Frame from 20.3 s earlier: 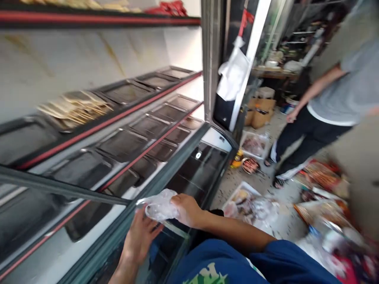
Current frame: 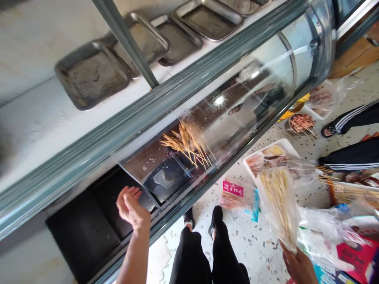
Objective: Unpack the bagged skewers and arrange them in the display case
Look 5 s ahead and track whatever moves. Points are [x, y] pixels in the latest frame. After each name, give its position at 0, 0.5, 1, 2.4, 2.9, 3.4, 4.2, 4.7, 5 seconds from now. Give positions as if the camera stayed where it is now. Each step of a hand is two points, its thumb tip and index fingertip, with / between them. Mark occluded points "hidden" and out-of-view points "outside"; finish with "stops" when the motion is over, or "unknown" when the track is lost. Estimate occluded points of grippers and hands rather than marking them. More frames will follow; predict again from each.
pale yellow skewers in a clear bag: [263, 200] [243, 200] [173, 240] hidden hidden hidden hidden hidden hidden
left hand: [134, 190]/[134, 185] [200, 225]/[197, 210] outside/[155, 258] unknown

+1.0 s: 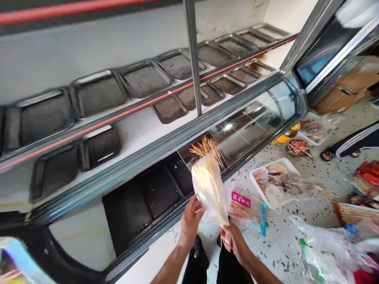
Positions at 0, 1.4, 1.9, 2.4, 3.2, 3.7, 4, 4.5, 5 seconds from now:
pale yellow skewers in a clear bag: [210, 188] [216, 169] [227, 162] [234, 167] [216, 188] [197, 184] [223, 155] [226, 181] [209, 180]
left hand: [205, 207]/[200, 196] [207, 226]/[208, 233] [233, 238]/[223, 207] [211, 238]/[213, 220] outside outside/[184, 267] outside/[205, 268] [69, 219]/[79, 216] [160, 202]/[163, 204]
right hand: [220, 224]/[222, 230] [211, 234]/[220, 231] [238, 233]/[229, 234] outside/[246, 255] [230, 233]/[227, 244] [211, 270]/[218, 252] [225, 241]/[230, 232] outside/[271, 257] outside/[255, 264]

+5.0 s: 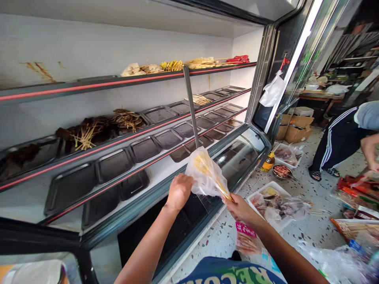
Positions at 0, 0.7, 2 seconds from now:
pale yellow skewers in a clear bag: [207, 173] [200, 178] [192, 176]
left hand: [194, 180]/[193, 185] [209, 192]/[208, 187] [209, 186]/[210, 190]
right hand: [220, 199]/[226, 202] [214, 203]/[221, 205] [220, 208]/[213, 205]

